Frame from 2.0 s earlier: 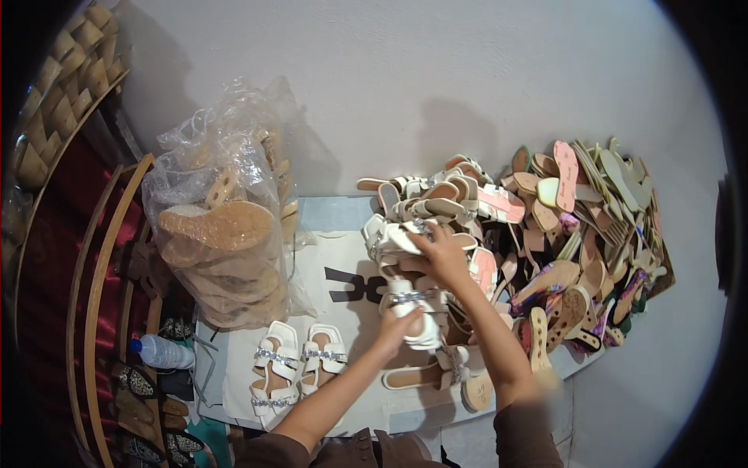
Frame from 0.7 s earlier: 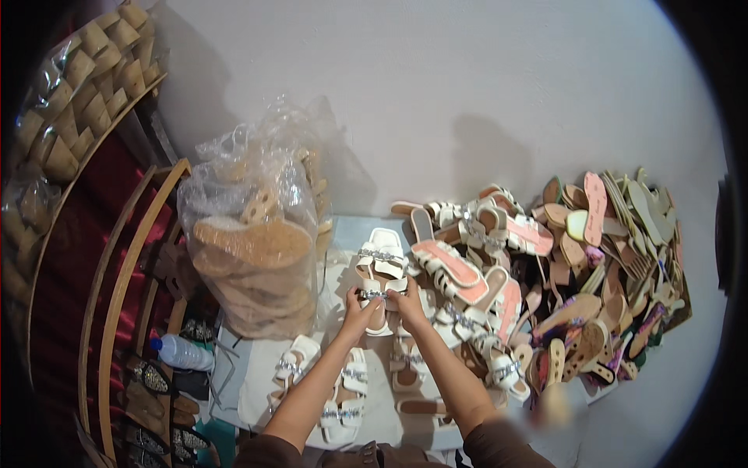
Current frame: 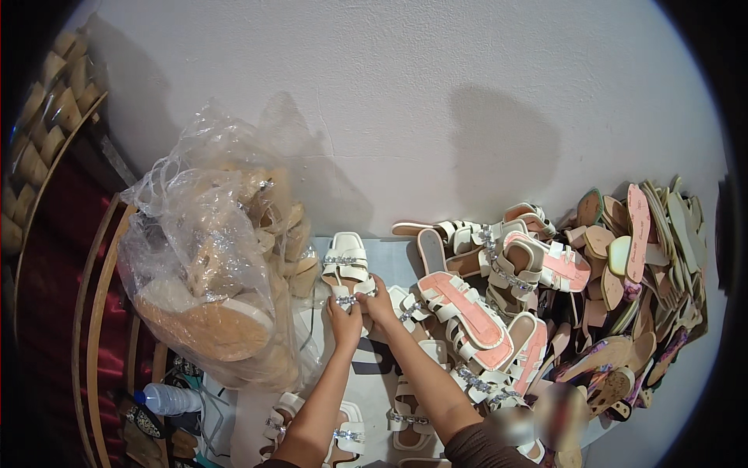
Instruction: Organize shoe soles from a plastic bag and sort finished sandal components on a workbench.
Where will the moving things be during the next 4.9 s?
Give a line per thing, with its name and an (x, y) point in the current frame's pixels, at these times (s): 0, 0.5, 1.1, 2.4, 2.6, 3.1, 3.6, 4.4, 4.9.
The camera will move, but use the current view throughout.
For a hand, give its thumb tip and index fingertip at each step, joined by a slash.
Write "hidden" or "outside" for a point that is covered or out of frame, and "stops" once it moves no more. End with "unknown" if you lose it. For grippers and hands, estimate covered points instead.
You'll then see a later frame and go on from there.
nested pair of white rhinestone sandals: (348, 276) (352, 246) (353, 261) (353, 281) (353, 281) (353, 281) (353, 281) hidden hidden
nested pair of white rhinestone sandals: (280, 427) (280, 427) (280, 427) (280, 427) (296, 426) (291, 433) (355, 395) (343, 268) (351, 272)
left hand: (354, 301)/(331, 295) (354, 284)/(333, 268) (357, 295)/(334, 282) (323, 419)/(316, 395) (284, 437)/(269, 418) (296, 448)/(266, 420) (343, 427)/(330, 405) (347, 293)/(327, 283) (344, 296)/(326, 279)
right hand: (356, 294)/(369, 274) (363, 272)/(373, 251) (361, 285)/(374, 268) (366, 358)/(365, 340) (329, 426)/(324, 407) (301, 413)/(307, 383) (343, 448)/(373, 410) (353, 291)/(372, 269) (357, 289)/(374, 270)

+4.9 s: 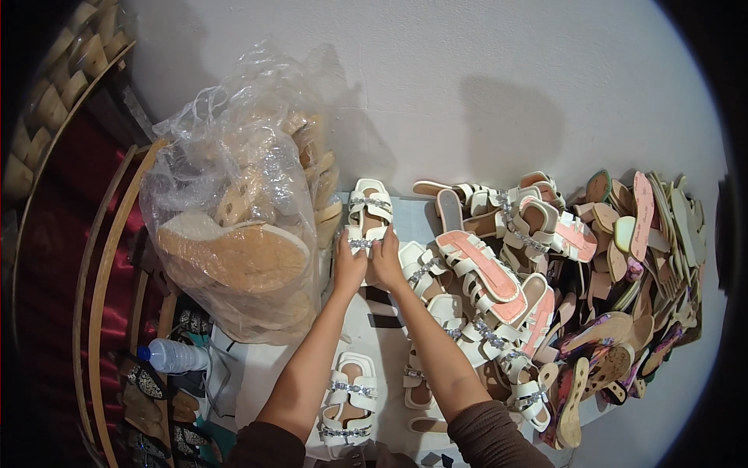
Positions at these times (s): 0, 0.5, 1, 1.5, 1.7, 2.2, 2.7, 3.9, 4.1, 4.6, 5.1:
nested pair of white rhinestone sandals: (349, 405) (349, 405) (351, 402) (353, 393) (364, 381) (377, 241) (363, 216) (366, 222) stops
white rhinestone slide sandal: (421, 268) (421, 268) (421, 268) (421, 268) (421, 268) (421, 268) (421, 268) (417, 268) (417, 268) (430, 262) (380, 363)
left hand: (359, 248)/(342, 232) (362, 243)/(344, 226) (339, 386)/(344, 365) (345, 397)/(341, 379) (355, 386)/(348, 364) (367, 268)/(345, 244) (368, 256)/(347, 235) (380, 274)/(366, 241) (384, 299)/(383, 275) (382, 327)/(383, 306) (346, 350)/(371, 360)
right hand: (373, 242)/(389, 226) (375, 243)/(394, 225) (377, 379)/(385, 358) (361, 408)/(378, 380) (361, 406)/(384, 369) (381, 254)/(401, 236) (375, 230)/(395, 214) (397, 250)/(406, 229) (412, 279)/(419, 261) (430, 285)/(441, 268) (393, 398)/(382, 397)

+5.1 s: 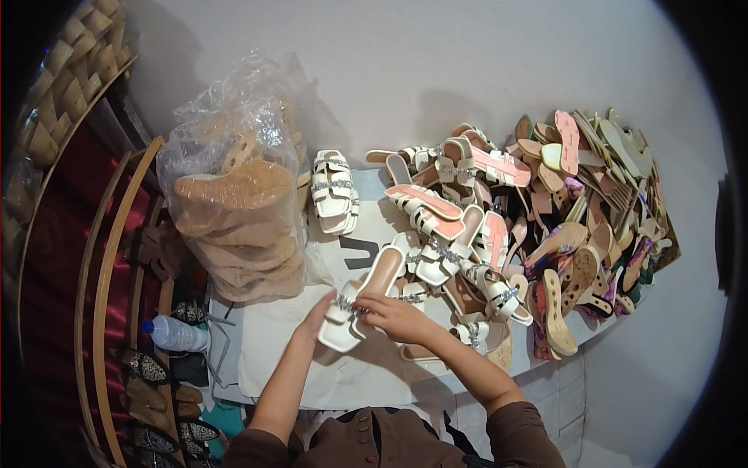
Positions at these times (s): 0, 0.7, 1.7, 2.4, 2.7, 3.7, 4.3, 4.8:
white rhinestone slide sandal: (363, 297) (358, 314) (328, 336) (312, 318) (326, 326) (353, 333) (352, 236) (335, 179)
white rhinestone slide sandal: (450, 247) (459, 243) (353, 306) (367, 300) (364, 305) (356, 308) (342, 210) (333, 159)
left hand: (332, 290)/(355, 298) (343, 321)/(353, 318) (308, 344)/(316, 333) (306, 351)/(296, 330) (314, 355)/(308, 331) (331, 331)/(338, 320) (343, 259)/(334, 245) (320, 192)/(310, 182)
right hand: (380, 319)/(368, 316) (435, 273)/(428, 257) (413, 285)/(400, 268) (412, 281)/(410, 267) (396, 285)/(393, 275) (380, 279)/(392, 261) (368, 262)/(378, 232) (341, 186)/(353, 178)

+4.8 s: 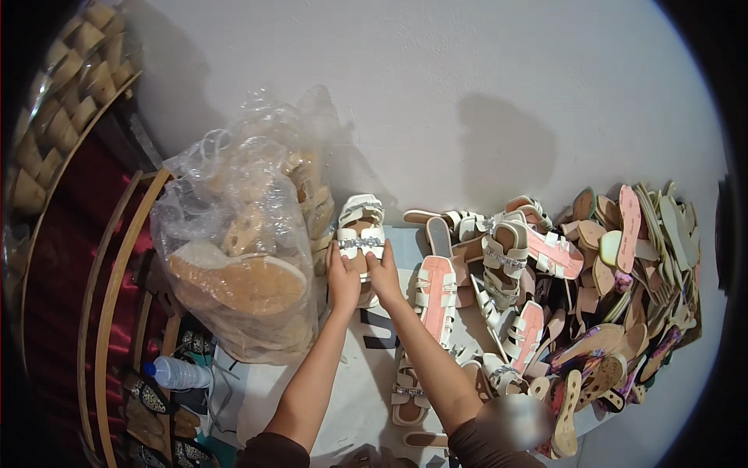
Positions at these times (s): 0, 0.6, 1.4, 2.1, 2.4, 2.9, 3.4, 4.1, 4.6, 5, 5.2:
nested pair of white rhinestone sandals: (411, 386) (411, 386) (411, 386) (408, 365) (379, 372) (387, 371) (388, 298) (350, 225) (351, 230) (346, 232) (351, 237)
nested pair of white sandals with pink underside: (435, 302) (435, 302) (440, 295) (453, 317) stops
left hand: (343, 258)/(333, 242) (356, 287)/(344, 266) (386, 375)/(383, 357) (411, 400)/(388, 365) (393, 403)/(355, 377) (381, 401)/(371, 381) (377, 334)/(363, 313) (344, 254)/(319, 240) (341, 261)/(321, 241) (349, 281)/(332, 258) (353, 296)/(339, 273)
right hand: (367, 254)/(383, 241) (385, 287)/(393, 270) (450, 341)/(453, 320) (427, 373)/(428, 356) (405, 368)/(409, 352) (403, 373)/(411, 348) (396, 344)/(421, 306) (356, 262)/(379, 237) (354, 276)/(375, 251) (360, 277)/(373, 250) (369, 289)/(377, 263)

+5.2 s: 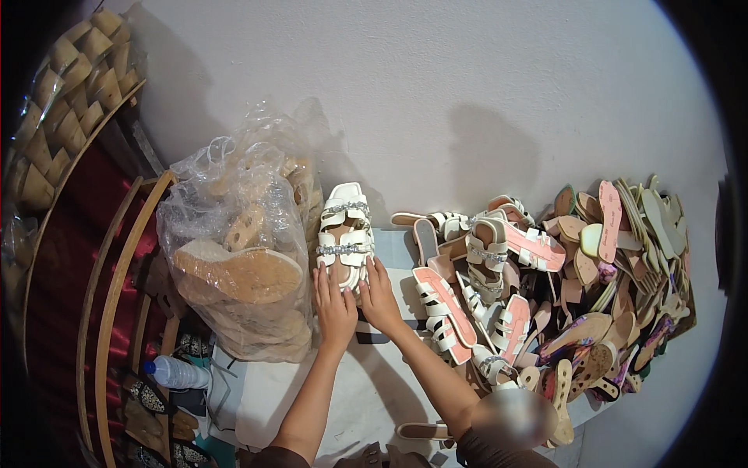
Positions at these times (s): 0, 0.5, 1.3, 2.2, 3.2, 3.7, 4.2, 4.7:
nested pair of white sandals with pink underside: (444, 314) (440, 304) (401, 332) (390, 343) (405, 344) (406, 342) (407, 339) (365, 380)
white rhinestone slide sandal: (477, 307) (477, 307) (477, 307) (473, 294) (491, 284) (485, 289) stops
white cloth bag with black logo: (352, 370) (352, 370) (352, 370) (352, 370) (352, 370) (352, 370) (352, 370) (339, 379)
left hand: (348, 291)/(334, 270) (404, 344)/(397, 324) (394, 345)/(388, 341) (397, 382)/(391, 361) (426, 377)/(395, 348) (423, 389)/(391, 362) (422, 380)/(387, 351) (374, 397)/(365, 387)
right hand: (363, 286)/(369, 261) (441, 334)/(453, 314) (402, 374)/(409, 352) (463, 325)/(482, 305) (481, 298)/(484, 280) (407, 303)/(407, 289) (405, 305)/(399, 296) (394, 338)/(397, 314)

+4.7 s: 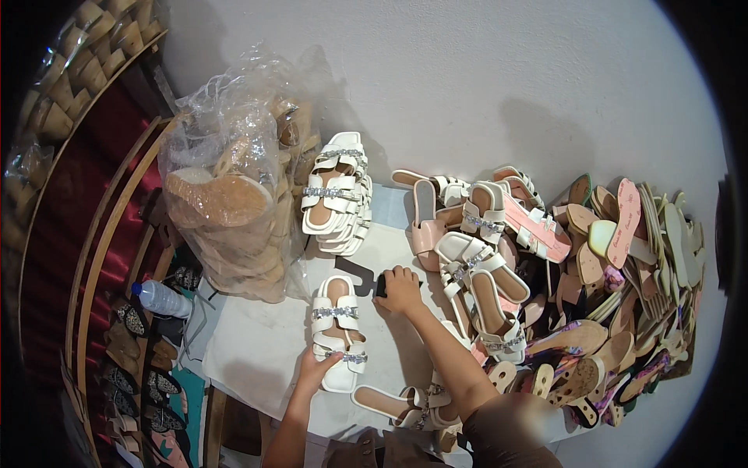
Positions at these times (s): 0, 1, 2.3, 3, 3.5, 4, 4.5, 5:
nested pair of white sandals with pink underside: (337, 333) (388, 261) (338, 170) stops
white rhinestone slide sandal: (480, 266) (480, 266) (480, 266) (480, 266) (484, 263) (474, 266) (406, 313) (404, 319)
white cloth bag with black logo: (311, 325) (341, 328) stops
left hand: (342, 353)/(336, 341) (393, 273)/(389, 267) (343, 223)/(330, 199) (343, 231)/(330, 208) (414, 301)/(413, 278) (424, 305)/(425, 271) (375, 337)/(367, 297) (376, 347)/(378, 297)
right hand: (378, 297)/(387, 274) (402, 274)/(406, 265) (338, 187)/(362, 170) (350, 219)/(363, 192) (470, 282)/(473, 263) (474, 274)/(471, 261) (420, 308)/(426, 283) (486, 335)/(503, 318)

